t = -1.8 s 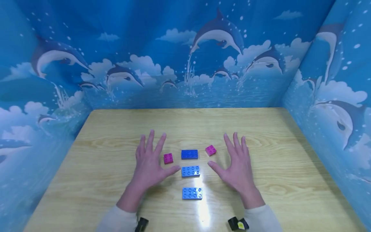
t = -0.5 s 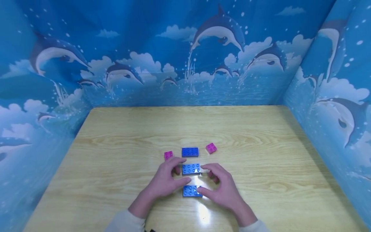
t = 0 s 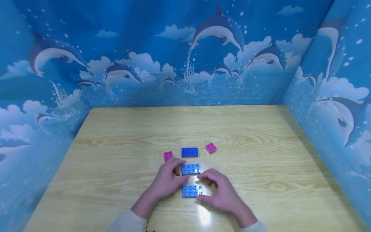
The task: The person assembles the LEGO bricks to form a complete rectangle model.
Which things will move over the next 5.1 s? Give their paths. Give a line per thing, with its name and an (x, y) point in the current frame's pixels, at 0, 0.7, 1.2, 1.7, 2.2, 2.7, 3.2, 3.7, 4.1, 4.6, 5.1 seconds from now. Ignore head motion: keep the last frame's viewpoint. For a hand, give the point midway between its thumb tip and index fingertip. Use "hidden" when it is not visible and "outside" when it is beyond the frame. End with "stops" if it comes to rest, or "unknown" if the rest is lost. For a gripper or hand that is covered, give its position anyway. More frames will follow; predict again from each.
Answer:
light blue long LEGO brick: (191, 169) (191, 169) (190, 169) (188, 170) (186, 171) stops
light blue long LEGO brick: (192, 191) (193, 191) (193, 191) (196, 190) (201, 188) (204, 183) (206, 178) (206, 173) (206, 171) stops
left hand: (187, 170) (186, 170) (186, 170) (184, 170) (182, 171) stops
right hand: (196, 188) (197, 194) (197, 193) (200, 192) (205, 190) (209, 185) (210, 180) (210, 176) (210, 173) (209, 171) (207, 171)

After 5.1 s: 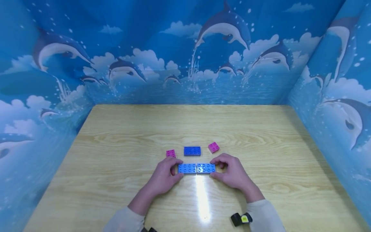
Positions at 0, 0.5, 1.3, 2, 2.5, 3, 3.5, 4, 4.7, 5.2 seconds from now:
dark blue long LEGO brick: (192, 151) (192, 151) (192, 151) (192, 151) (192, 151) (192, 151) (193, 152) (195, 153) (197, 159) (198, 163)
right hand: (210, 170) (210, 170) (206, 158) (202, 154) (199, 152) (198, 151) (198, 152) (200, 153) (203, 159) (204, 164)

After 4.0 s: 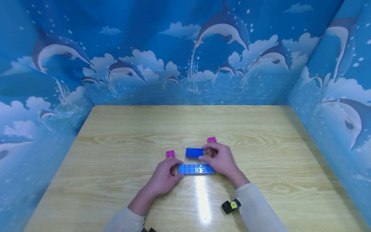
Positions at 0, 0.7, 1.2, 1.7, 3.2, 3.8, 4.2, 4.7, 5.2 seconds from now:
dark blue long LEGO brick: (195, 153) (197, 159) (197, 164) (197, 166) stops
left hand: (183, 170) (183, 170) (183, 170) (183, 170) (190, 167) stops
right hand: (200, 154) (203, 159) (203, 165) (203, 167) stops

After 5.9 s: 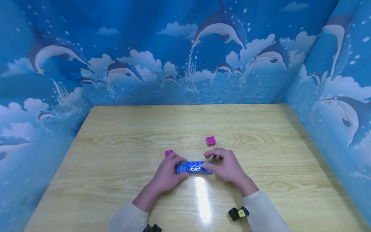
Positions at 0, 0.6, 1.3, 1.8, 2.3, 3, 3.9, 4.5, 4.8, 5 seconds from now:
pink square LEGO brick: (210, 140) (210, 140) (210, 140) (211, 140) (211, 141) (213, 141) (213, 147) (211, 156) (211, 159) (211, 161)
right hand: (203, 161) (211, 142) (212, 141) (211, 141) (211, 140) (212, 141) (212, 147) (210, 156) (210, 160) (210, 163)

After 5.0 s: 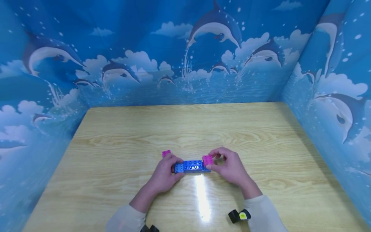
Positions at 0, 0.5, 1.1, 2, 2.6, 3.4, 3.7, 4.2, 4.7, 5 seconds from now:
left hand: (183, 169) (183, 169) (183, 169) (183, 169) (183, 169) (180, 164) (172, 157) (167, 155) stops

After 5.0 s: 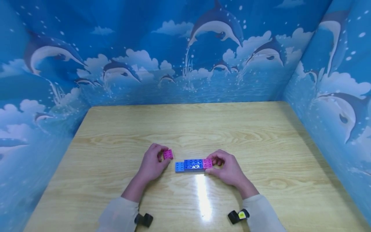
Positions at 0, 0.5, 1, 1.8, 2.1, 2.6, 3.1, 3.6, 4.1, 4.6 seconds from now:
pink square LEGO brick: (168, 155) (171, 156) (175, 160) (179, 165) (179, 165) (179, 165) (179, 165) (179, 165) (179, 163) (178, 159)
left hand: (169, 155) (172, 157) (176, 162) (180, 167) (181, 167) (181, 168) (181, 168) (180, 167) (179, 164) (176, 160)
right hand: (206, 166) (206, 166) (206, 166) (206, 167) (206, 166) (206, 167) (206, 167) (206, 166) (206, 163) (208, 159)

